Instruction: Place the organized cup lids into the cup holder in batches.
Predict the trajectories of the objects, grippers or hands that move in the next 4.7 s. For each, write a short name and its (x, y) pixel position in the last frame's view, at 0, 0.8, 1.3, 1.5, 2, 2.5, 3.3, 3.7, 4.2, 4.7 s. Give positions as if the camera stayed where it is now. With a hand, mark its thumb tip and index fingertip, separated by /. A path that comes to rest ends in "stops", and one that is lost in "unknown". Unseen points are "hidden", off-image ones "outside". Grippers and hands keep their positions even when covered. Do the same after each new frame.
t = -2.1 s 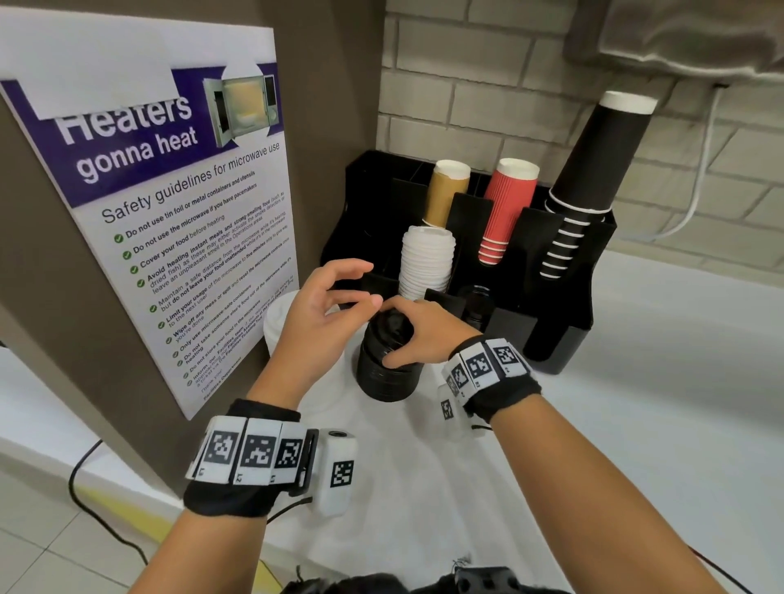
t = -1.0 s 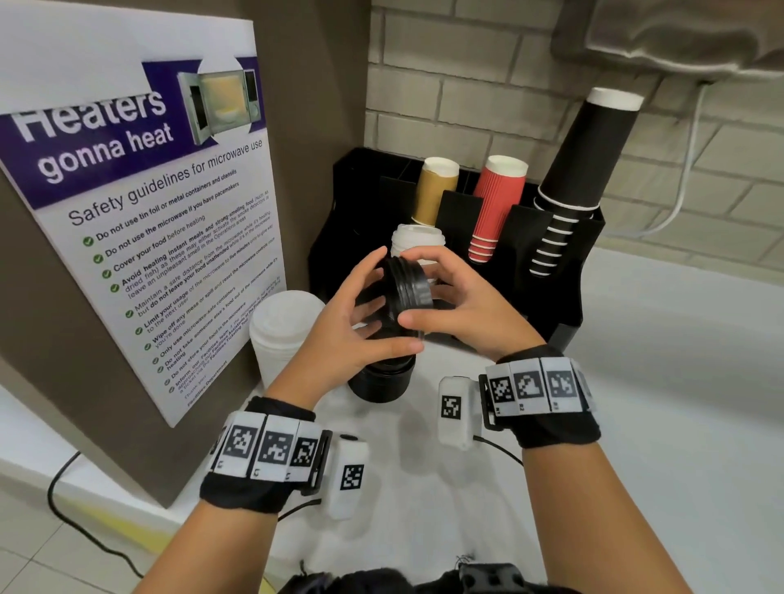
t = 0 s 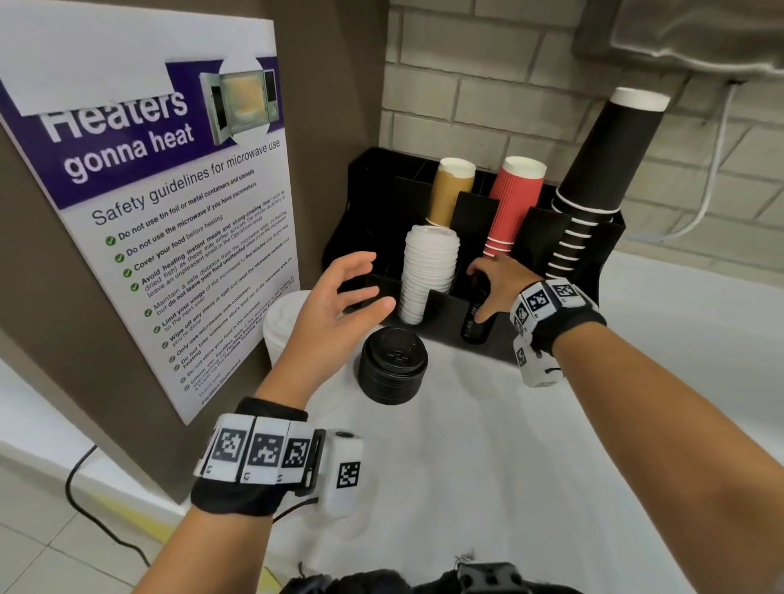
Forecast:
batch of black lids: (396, 352) (396, 352) (390, 344) (415, 310) (434, 308) (438, 304) (481, 293) (480, 300) (491, 288) (491, 288)
batch of black lids: hidden hidden hidden hidden hidden hidden (397, 359) (397, 359) (397, 359) (390, 343)
left hand: (389, 298)/(376, 250) (391, 299)/(383, 259) (381, 299)/(375, 261) (398, 310)/(380, 258) (443, 355)/(419, 265) (445, 355)/(423, 263) (406, 308)/(401, 272) (404, 309)/(400, 274) (402, 305)/(398, 271) (388, 304)/(385, 270)
right hand: (480, 320)/(470, 272) (380, 355)/(384, 313) (376, 371)/(376, 318) (393, 325)/(403, 278) (417, 329)/(420, 267) (415, 333)/(421, 270) (477, 311)/(473, 260) (467, 318)/(475, 268) (382, 372)/(379, 323) (378, 370)/(379, 315)

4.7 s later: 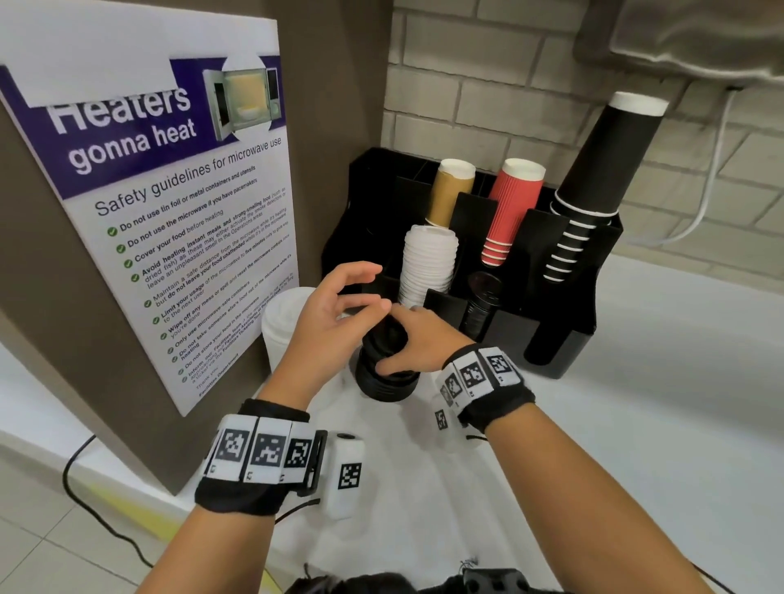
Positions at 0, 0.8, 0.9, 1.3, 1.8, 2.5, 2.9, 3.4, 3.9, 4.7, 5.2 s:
batch of black lids: (386, 339) (426, 297) (466, 265) (484, 265) (477, 287) (483, 284) (487, 282) (487, 282) (487, 282) (487, 282) hidden
batch of black lids: hidden (390, 362) (390, 362) (390, 362) (390, 362) (390, 362) (377, 362) (413, 301) (437, 311) (511, 229) (479, 278)
left hand: (385, 301)/(382, 267) (435, 345)/(412, 253) (425, 323)/(401, 247) (403, 309)/(398, 268) (392, 304)/(391, 272) (400, 295)/(397, 263) (392, 294)/(390, 264) (419, 327)/(400, 252) (439, 355)/(426, 270) (393, 286)/(389, 262) (374, 289)/(381, 270)
right hand: (375, 367)/(376, 313) (417, 316)/(421, 265) (449, 275)/(466, 232) (479, 290)/(485, 242) (470, 307)/(480, 262) (439, 297)/(436, 273) (373, 395)/(367, 334) (402, 319)/(406, 265) (427, 336)/(427, 274) (493, 246)/(510, 202) (478, 305)/(480, 256)

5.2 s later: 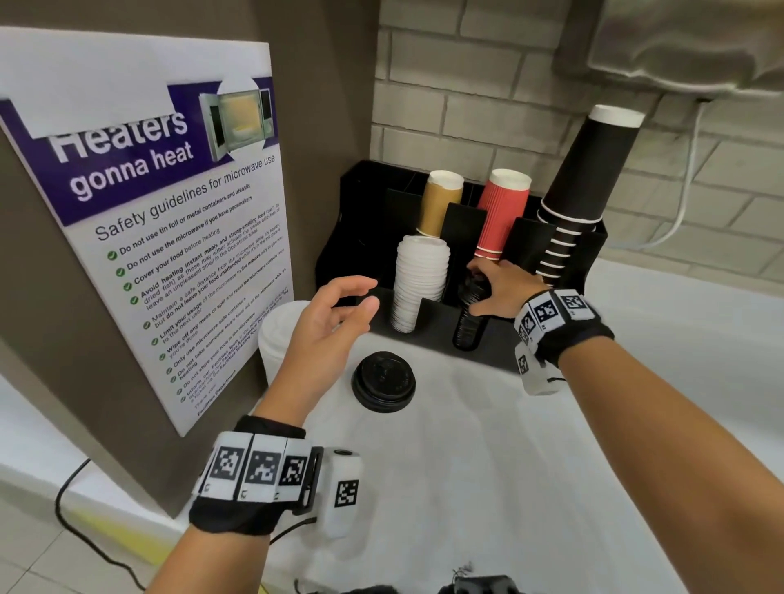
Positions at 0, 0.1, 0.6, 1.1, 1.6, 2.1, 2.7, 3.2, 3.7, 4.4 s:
batch of black lids: (383, 381) (383, 381) (383, 381) (383, 381) (375, 385) (419, 323) (435, 322) (434, 321) (469, 278) (473, 282)
left hand: (372, 302)/(377, 283) (373, 302)/(378, 283) (385, 304)/(391, 284) (377, 299)/(381, 278) (382, 305)/(383, 284) (431, 366)/(403, 274) (448, 369)/(422, 284) (450, 369)/(424, 284) (448, 358)/(403, 263) (415, 337)/(401, 287)
right hand: (471, 312)/(471, 265) (471, 323)/(470, 267) (473, 321)/(473, 274) (385, 383)/(382, 340) (374, 418)/(366, 359) (409, 343)/(405, 289) (429, 350)/(426, 287) (427, 353)/(425, 288) (455, 305)/(466, 251) (471, 313)/(470, 255)

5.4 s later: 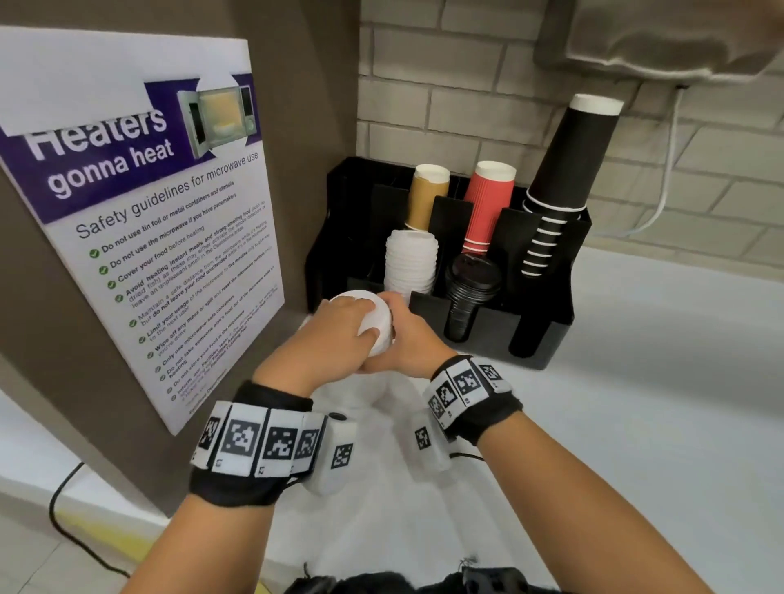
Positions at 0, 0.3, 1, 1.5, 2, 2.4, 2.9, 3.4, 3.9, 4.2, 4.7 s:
stack of large white lids: (359, 343) (461, 342) (470, 353) stops
batch of white lids: hidden hidden hidden (470, 286) (471, 297) (556, 270) (525, 329) (527, 335) hidden hidden hidden
batch of white lids: hidden hidden hidden hidden hidden (473, 319) (473, 319) (473, 319) (473, 319) (470, 308) (457, 310)
left hand: (373, 327)/(373, 298) (456, 337)/(464, 309) (408, 324)/(421, 305) (443, 336)/(423, 284) (487, 352)/(447, 269) (434, 314)/(412, 264) (420, 315)/(418, 285) (406, 313)/(409, 288) (403, 316)/(408, 294) (407, 321)/(411, 296) (471, 363)/(436, 278)
right hand: (352, 368)/(370, 303) (440, 360)/(468, 302) (454, 339)/(459, 277) (453, 312)/(459, 252) (463, 327)/(454, 266) (536, 288)/(554, 241) (525, 349)/(522, 304) (518, 286)/(504, 279) (447, 351)/(459, 296) (454, 340)/(464, 284) (448, 328)/(453, 278)

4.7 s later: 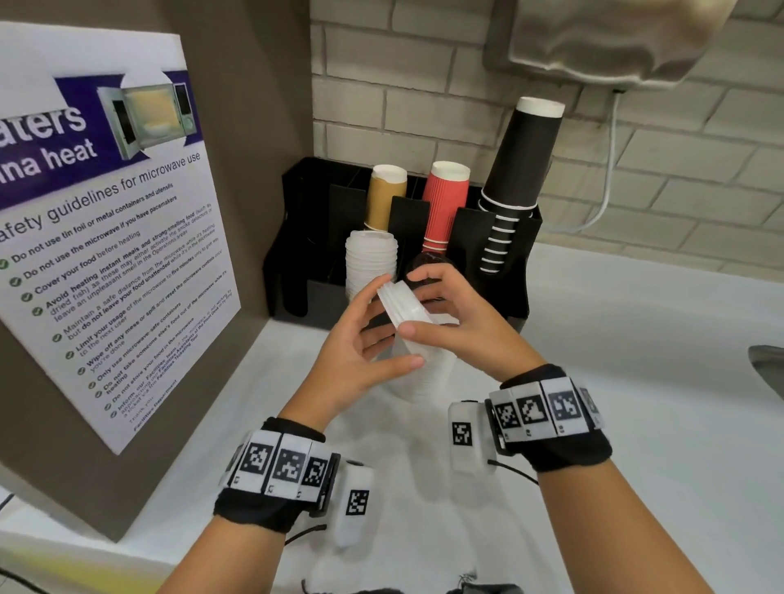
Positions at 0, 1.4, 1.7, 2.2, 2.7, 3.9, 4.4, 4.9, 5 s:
batch of white lids: (405, 310) (478, 316) (477, 332) (481, 331) (481, 331) (481, 331) (481, 331) (481, 331) hidden
batch of white lids: hidden (430, 327) (430, 327) (430, 327) (421, 329) (410, 305) (419, 291) (489, 287) (482, 298)
left hand: (426, 361)/(390, 278) (379, 332)/(365, 288) (379, 326)/(366, 285) (371, 325)/(362, 285) (370, 323)/(367, 296) (418, 347)/(395, 271) (418, 339)/(392, 260) (369, 310)/(355, 268) (370, 310)/(357, 270)
right hand: (400, 327)/(406, 278) (478, 344)/(473, 297) (477, 356)/(468, 303) (484, 321)/(474, 315) (401, 352)/(435, 315) (405, 332)/(402, 268) (411, 315)/(419, 259) (484, 312)/(484, 265) (481, 326)/(475, 277)

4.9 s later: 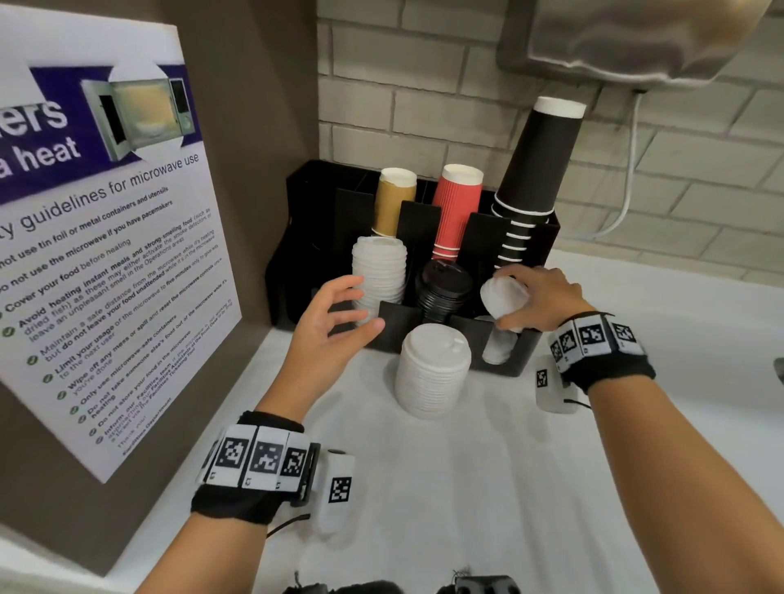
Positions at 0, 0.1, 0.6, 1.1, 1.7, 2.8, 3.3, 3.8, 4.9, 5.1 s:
batch of white lids: (503, 298) (496, 309) (492, 330) (505, 327) (505, 327) (505, 327) hidden hidden hidden hidden
batch of white lids: (436, 348) (436, 348) (436, 348) (436, 348) (432, 339) (521, 262) (497, 305) (491, 320) (506, 318) (506, 318)
batch of white lids: hidden hidden hidden hidden hidden (439, 355) (439, 355) (439, 355) (427, 349) (427, 339)
left hand: (378, 322)/(363, 277) (379, 323)/(365, 280) (382, 327)/(371, 289) (381, 330)/(373, 296) (385, 347)/(375, 309) (397, 331)/(373, 281) (369, 335)/(364, 307) (369, 338)/(363, 309) (368, 346)/(365, 321) (416, 370)/(385, 304)
right hand: (498, 323)/(497, 273) (495, 337)/(488, 285) (488, 360)/(489, 312) (409, 360)/(435, 321) (417, 362)/(437, 317) (498, 283)/(520, 230) (495, 330)/(488, 280) (487, 349)/(490, 300) (410, 375)/(416, 319) (406, 347)/(412, 298)

